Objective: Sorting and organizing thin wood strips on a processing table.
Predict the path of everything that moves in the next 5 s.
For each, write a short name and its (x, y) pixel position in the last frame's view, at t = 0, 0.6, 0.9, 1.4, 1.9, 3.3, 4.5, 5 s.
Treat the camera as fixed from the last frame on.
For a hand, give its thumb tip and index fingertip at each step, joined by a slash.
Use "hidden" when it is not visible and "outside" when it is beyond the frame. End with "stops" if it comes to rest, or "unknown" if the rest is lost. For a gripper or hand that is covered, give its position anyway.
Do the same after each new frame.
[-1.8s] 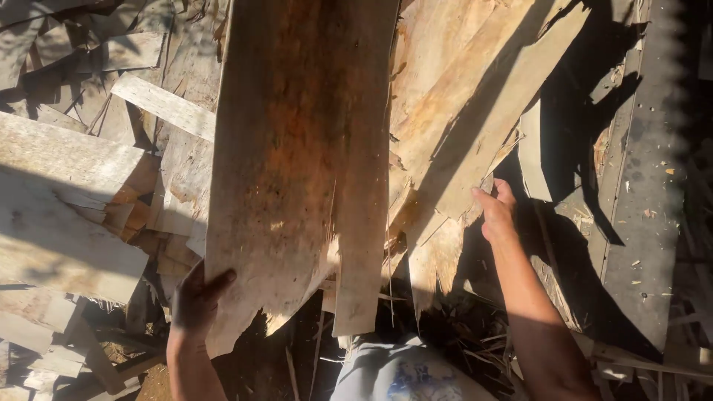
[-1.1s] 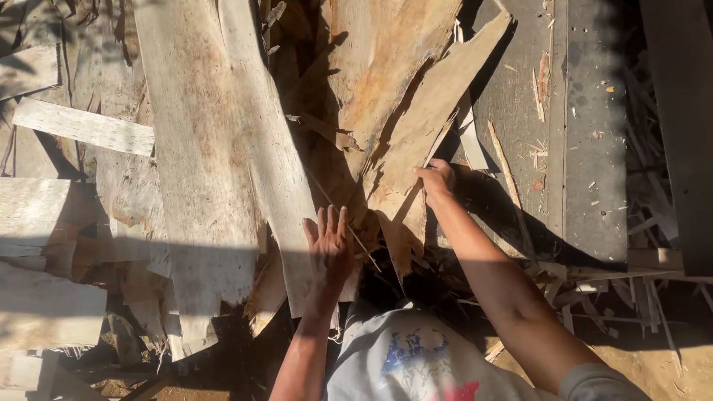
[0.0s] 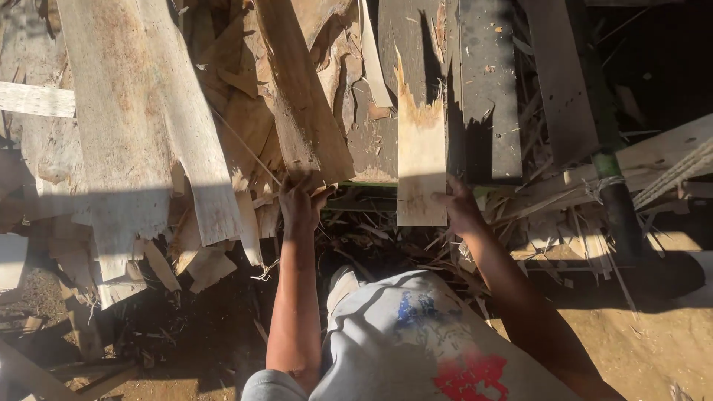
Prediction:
tapered tan veneer piece: (301, 95) (422, 158) (491, 160) (509, 107) (519, 96) (463, 101) (442, 123) (435, 112)
green cutter lever with blade: (579, 95) (579, 95) (579, 95) (579, 105) (595, 104) (576, 111) (574, 116) (550, 120)
braided rope: (674, 176) (674, 176) (674, 176) (477, 284) (579, 290) (503, 298) (516, 302) (493, 295)
left hand: (308, 170)/(308, 169) (411, 206)/(410, 204) (469, 215)/(468, 214) (494, 176)/(488, 173) (505, 157)/(500, 153) (494, 186)/(456, 159) (390, 100)/(390, 104) (380, 81)/(389, 87)
right hand: (431, 197)/(433, 173) (484, 192)/(474, 179) (517, 239)/(509, 237) (596, 250)/(605, 218) (607, 243)/(632, 206) (579, 250)/(599, 235) (580, 247)/(599, 220) (560, 247)/(578, 225)

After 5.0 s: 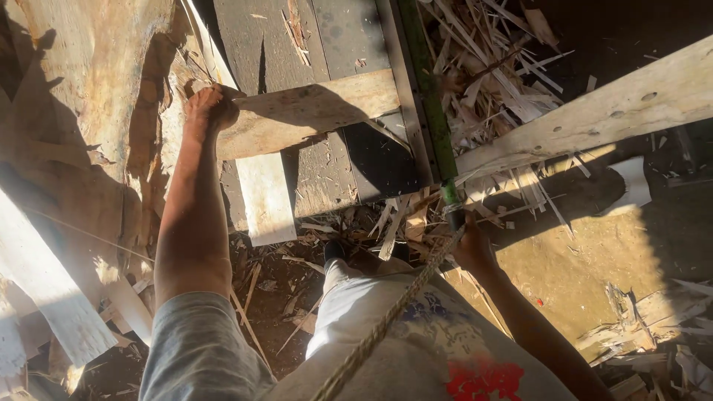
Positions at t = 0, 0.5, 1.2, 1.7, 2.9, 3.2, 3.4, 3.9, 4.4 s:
tapered tan veneer piece: (306, 114) (282, 105) (377, 82) (392, 87) hidden hidden hidden hidden hidden
short pale jagged veneer piece: (264, 189) (264, 189) (264, 189) (264, 189) (264, 189) (280, 171) (302, 177) (340, 139) (343, 111)
green cutter lever with blade: (423, 100) (437, 95) (436, 85) (429, 103) (427, 62) (442, 74) (441, 87) (428, 94) (435, 90)
braided rope: (390, 317) (445, 310) (414, 301) (371, 321) (336, 388) (418, 327) (423, 326) (435, 314) (495, 309)
left hand: (229, 96)/(244, 99) (252, 167)/(256, 157) (366, 138)/(371, 131) (379, 136)/(381, 129) (205, 177)/(156, 182) (289, 197)/(255, 192) (276, 200)/(273, 188) (322, 130)/(323, 119) (330, 103)/(322, 94)
right hand: (452, 238)/(466, 211) (462, 251)/(474, 222) (462, 234)/(474, 204) (444, 240)/(454, 222) (461, 242)/(471, 230) (465, 243)/(482, 224) (463, 249)/(480, 232) (454, 250)/(465, 218) (471, 250)/(481, 222)

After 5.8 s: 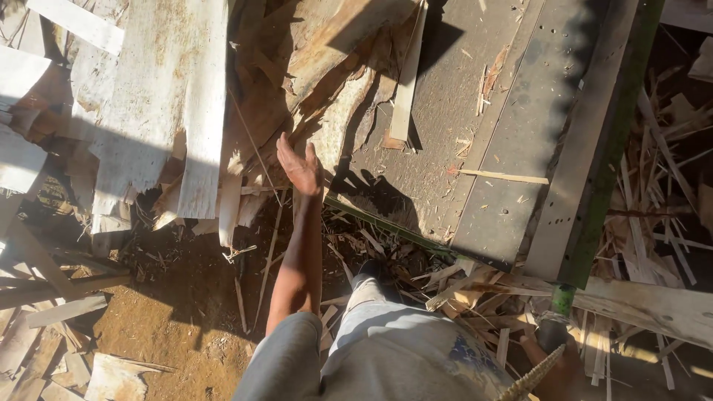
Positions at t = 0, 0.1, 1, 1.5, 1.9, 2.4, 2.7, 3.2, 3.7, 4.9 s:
long tan veneer strip: (340, 39) (340, 39) (399, 106) (413, 129) (430, 116) (508, 156) (502, 159) (481, 183) (461, 178) (533, 154)
green cutter lever with blade: (602, 156) (602, 157) (604, 170) (606, 178) (611, 188) (598, 183) (586, 185) (622, 191) (622, 191) (621, 177)
braided rope: (535, 373) (534, 375) (525, 392) outside (429, 399) (392, 371) (361, 360) (408, 364) (408, 364) (433, 352)
left hand: (307, 137)/(277, 126) (312, 140)/(287, 126) (378, 143)/(365, 107) (364, 243)/(351, 230) (370, 220)/(374, 208) (456, 262)/(440, 231) (434, 266)/(434, 262) (374, 277)/(389, 270) (341, 290)/(349, 290) (463, 274)/(470, 265)

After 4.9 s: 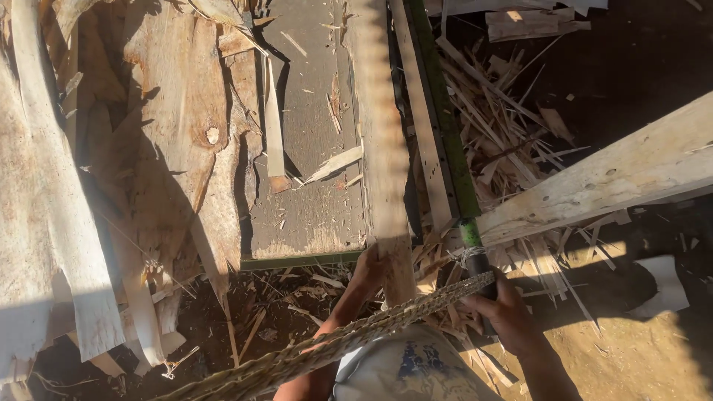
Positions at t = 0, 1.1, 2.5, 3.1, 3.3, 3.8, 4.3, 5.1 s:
long tan veneer strip: (382, 134) (390, 139) (352, 161) (347, 135) (323, 167) (301, 192) (301, 187) (312, 149)
green cutter lever with blade: (440, 123) (435, 136) (433, 140) (437, 141) (430, 138) (443, 132) stops
braided rope: (340, 340) (413, 333) (397, 335) (396, 344) (385, 330) (418, 312) stops
left hand: (387, 258)/(391, 248) (403, 231)/(400, 234) (349, 257)/(347, 259) (332, 260)/(333, 243) (309, 274)/(321, 255) (250, 342)/(253, 342) (263, 369)/(267, 364) (300, 267)/(300, 251)
right hand: (470, 297)/(470, 273) (458, 294)/(469, 279) (452, 291)/(469, 277) (452, 293)/(471, 285) (454, 291)/(480, 274) (348, 230)/(356, 192) (322, 150)/(322, 151) (373, 250)/(368, 242)

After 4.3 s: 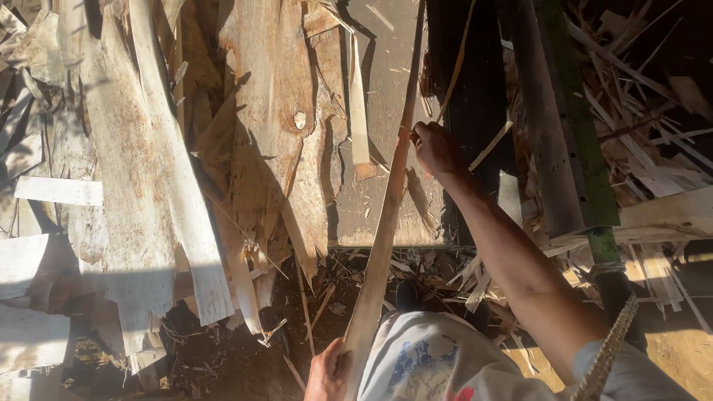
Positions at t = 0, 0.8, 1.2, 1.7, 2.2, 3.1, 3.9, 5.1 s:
long tan veneer strip: (396, 178) (411, 139) (448, 145) (456, 139) (491, 127) (495, 141) (469, 144) (413, 158)
green cutter lever with blade: (568, 128) (568, 128) (568, 128) (563, 122) (591, 114) (575, 132) (570, 131) (598, 146)
braided rope: (607, 351) (607, 351) (607, 351) (592, 362) (693, 337) (624, 323) (554, 341) (602, 364)
left hand: (348, 356)/(351, 351) (390, 261)/(389, 245) (424, 264)/(423, 248) (445, 258)/(447, 238) (483, 237)/(479, 208) (493, 224)/(482, 203) (451, 238)/(441, 222) (411, 211)/(406, 200)
right hand: (418, 139)/(419, 140) (460, 249)/(455, 239) (524, 311)/(522, 301) (614, 303)/(587, 282) (599, 313)/(596, 275) (574, 302)/(586, 283) (556, 294)/(574, 287) (591, 288)/(601, 277)

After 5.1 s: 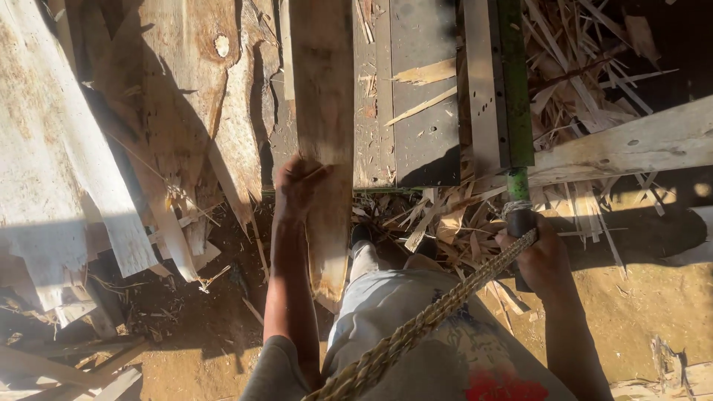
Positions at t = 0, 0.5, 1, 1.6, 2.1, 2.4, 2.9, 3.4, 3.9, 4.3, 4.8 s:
long tan veneer strip: (325, 111) (227, 130) (260, 122) (256, 121) (289, 96) (313, 122) (310, 117) (225, 154) (235, 95) (237, 95) (224, 112)
green cutter lever with blade: (504, 89) (496, 90) (515, 81) (479, 99) (476, 85) (485, 79) (483, 75) (487, 83) (495, 80) (505, 78) (481, 92)
braided rope: (423, 321) (441, 317) (530, 310) (417, 312) (408, 307) (430, 308) (465, 305) (470, 310) (457, 304) (507, 320) (430, 309)
left hand: (327, 170)/(322, 159) (329, 123)/(332, 123) (378, 118)/(375, 119) (355, 119)/(351, 121) (317, 156)/(309, 146) (239, 210)/(225, 199) (274, 200)/(289, 199) (148, 201)/(158, 194) (187, 99)/(178, 112) (197, 98)/(181, 116) (189, 123)/(189, 123)
right hand: (499, 237)/(510, 226) (502, 237)/(518, 221) (521, 240)/(536, 213) (471, 240)/(484, 230) (476, 246)/(490, 238) (481, 247)/(498, 234) (485, 250)/(503, 238) (489, 248)/(503, 235) (494, 237)/(513, 216) (510, 242)/(528, 220) (481, 243)/(491, 232)

